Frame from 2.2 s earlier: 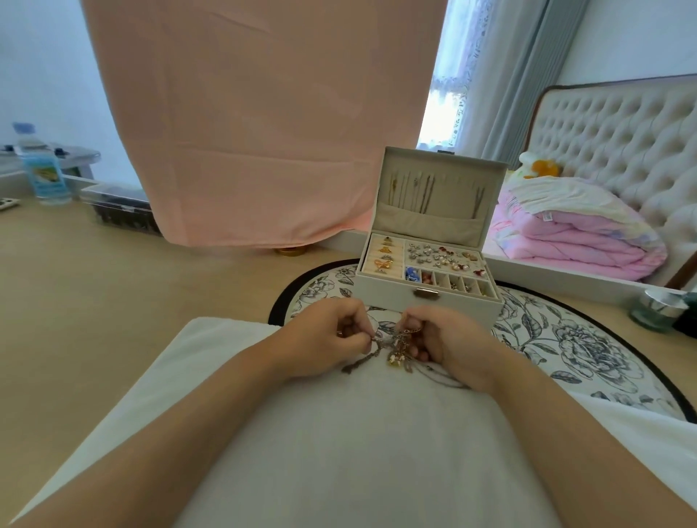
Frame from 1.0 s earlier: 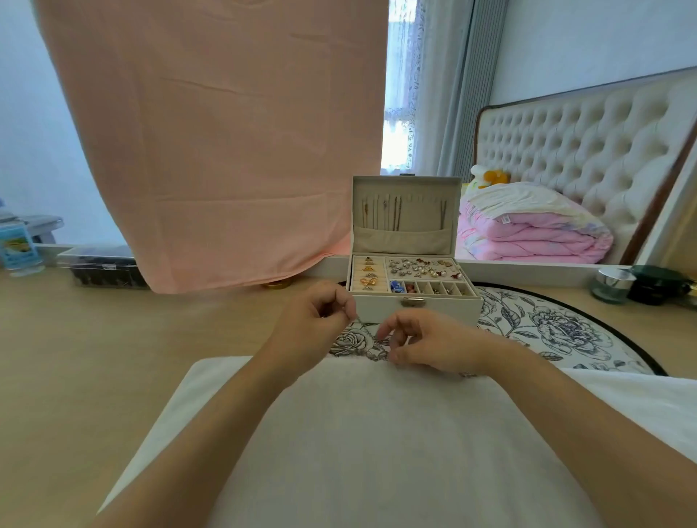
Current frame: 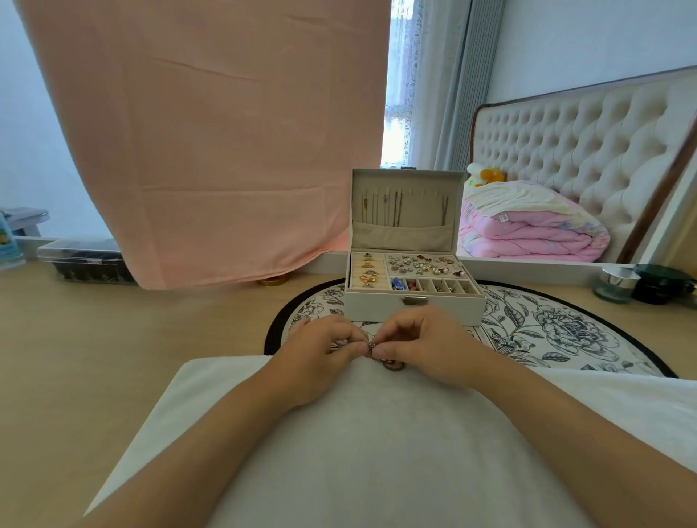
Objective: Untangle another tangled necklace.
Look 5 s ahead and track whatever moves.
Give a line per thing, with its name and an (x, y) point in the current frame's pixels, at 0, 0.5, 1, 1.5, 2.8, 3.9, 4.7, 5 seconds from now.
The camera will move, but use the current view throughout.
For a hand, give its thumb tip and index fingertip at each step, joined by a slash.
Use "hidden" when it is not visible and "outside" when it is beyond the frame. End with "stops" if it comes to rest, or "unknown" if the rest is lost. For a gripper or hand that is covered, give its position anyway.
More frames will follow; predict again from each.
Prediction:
tangled chain necklaces with pendants: (377, 353) (389, 349) (387, 346) (362, 358) (356, 355) (369, 374) (351, 364) (340, 365)
left hand: (369, 344)/(379, 354) (354, 338)/(362, 352) (339, 308)/(309, 332) (306, 347)/(289, 354) (335, 325)/(343, 325) (347, 344)/(355, 351) (319, 334)/(305, 351) (309, 341)/(299, 356)
right hand: (374, 354)/(373, 348) (397, 307)/(392, 317) (389, 312)/(387, 324) (390, 336)/(394, 345) (358, 345)/(355, 341) (379, 354)/(375, 354) (388, 368)/(376, 354) (385, 359)/(375, 351)

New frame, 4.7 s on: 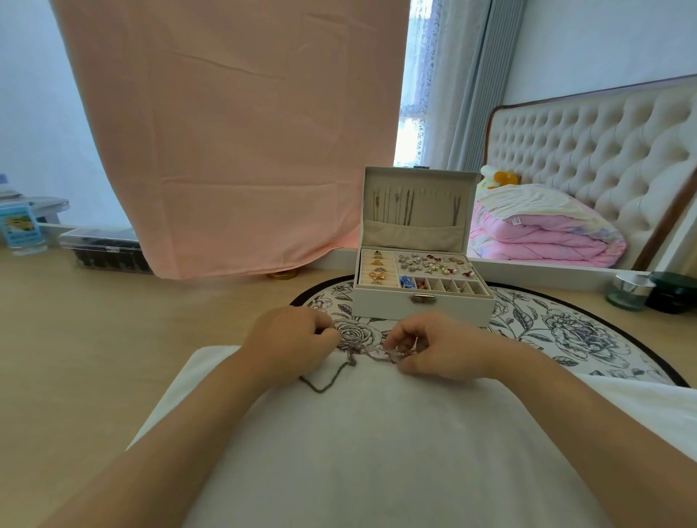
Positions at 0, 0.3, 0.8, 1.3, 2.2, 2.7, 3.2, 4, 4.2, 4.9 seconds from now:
tangled chain necklaces with pendants: (357, 358) (347, 359) (377, 345) (377, 353) (377, 347) (380, 354) (369, 360) (394, 355) (397, 353) (384, 355)
left hand: (327, 327)/(313, 344) (318, 334)/(307, 348) (368, 331)/(377, 339) (365, 338)/(375, 344) (371, 328)/(372, 334) (370, 340)/(374, 343) (340, 343)/(329, 348) (377, 337)/(395, 338) (390, 340)/(400, 339) (393, 308)/(396, 308)
right hand: (394, 364)/(382, 349) (392, 355)/(382, 347) (395, 364)/(381, 339) (392, 337)/(385, 335) (376, 327)/(378, 333) (384, 335)/(383, 337) (400, 311)/(400, 324) (403, 342)/(395, 346) (408, 343)/(399, 348) (410, 339)/(394, 328)

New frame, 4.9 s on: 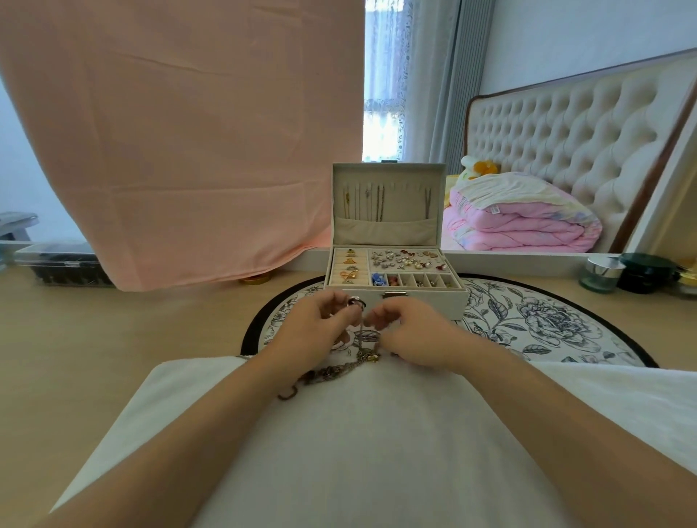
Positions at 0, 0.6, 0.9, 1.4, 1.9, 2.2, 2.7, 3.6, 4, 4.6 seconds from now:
tangled chain necklaces with pendants: (354, 357) (358, 351) (331, 339) (339, 341) (340, 336) (343, 340) (342, 345) (354, 347) (333, 349) (344, 347)
left hand: (360, 308)/(363, 308) (356, 345)/(356, 351) (331, 311)/(339, 322) (341, 321)/(340, 325) (339, 301)/(342, 313) (345, 305)/(343, 320) (351, 312)/(353, 323) (328, 304)/(327, 314) (324, 289)/(321, 304) (335, 296)/(349, 301)
right hand: (380, 338)/(363, 329) (390, 274)/(380, 270) (398, 290)/(386, 277) (357, 334)/(359, 336) (361, 306)/(357, 316) (359, 310)/(358, 310) (346, 322)/(344, 320) (354, 314)/(364, 338) (351, 331)/(368, 346) (364, 290)/(357, 308)

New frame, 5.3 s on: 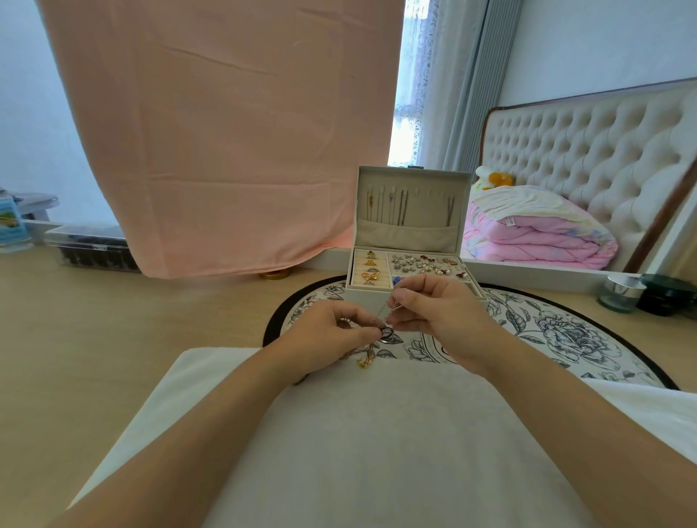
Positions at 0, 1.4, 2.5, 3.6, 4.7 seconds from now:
tangled chain necklaces with pendants: (374, 343) (374, 334) (366, 336) (376, 327) (378, 334)
left hand: (383, 332)/(385, 331) (379, 318)/(376, 324) (374, 310)/(381, 315) (390, 319)/(393, 307) (382, 318)/(386, 308)
right hand: (395, 294)/(392, 293) (387, 321)/(379, 315) (392, 307)/(390, 302) (399, 289)/(395, 291) (386, 317)/(386, 325)

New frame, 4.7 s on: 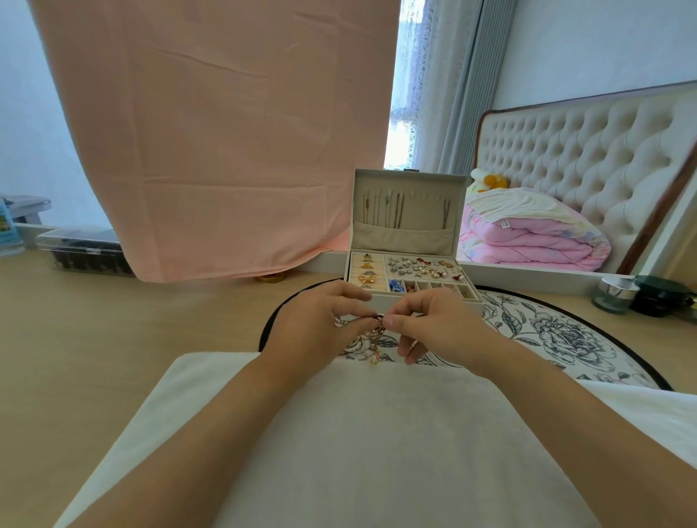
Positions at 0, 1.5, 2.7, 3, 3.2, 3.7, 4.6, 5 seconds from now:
tangled chain necklaces with pendants: (375, 337) (379, 335) (375, 326) (369, 334) (368, 333) (368, 323) (373, 349) (375, 348)
left hand: (379, 321)/(383, 311) (383, 318)/(392, 318) (360, 293)/(370, 298) (354, 297)/(369, 307) (348, 290)/(360, 299) (368, 302)/(374, 311) (320, 286)/(324, 303) (302, 277)/(306, 292)
right hand: (382, 320)/(383, 328) (389, 311)/(389, 318) (374, 307)/(378, 307) (387, 298)/(388, 302) (396, 308)/(390, 309) (379, 305)/(380, 306) (411, 281)/(407, 304) (404, 304)/(416, 322)

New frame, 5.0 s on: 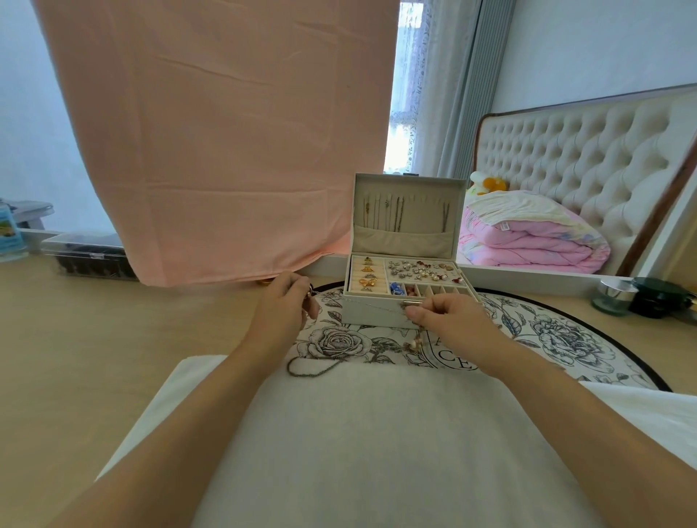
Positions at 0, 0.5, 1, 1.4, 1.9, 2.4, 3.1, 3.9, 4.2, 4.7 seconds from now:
tangled chain necklaces with pendants: (376, 351) (372, 351) (325, 346) (385, 357) (402, 374) (418, 383) (398, 398) (410, 370) (401, 378) (410, 372)
left hand: (303, 280)/(308, 295) (314, 297)/(315, 303) (305, 301)/(305, 300) (322, 311)/(322, 308) (328, 344)/(327, 322) (391, 389)/(397, 387) (387, 392)/(381, 405) (402, 376)/(413, 373) (402, 371)/(411, 374) (398, 361)/(404, 360)
right hand: (405, 307)/(416, 324) (399, 324)/(393, 312) (344, 339)/(343, 343) (429, 334)/(448, 357) (416, 407)/(429, 399) (468, 329)/(463, 341) (468, 384)/(434, 371) (424, 356)/(421, 365) (405, 376)/(414, 370) (421, 360)/(424, 377)

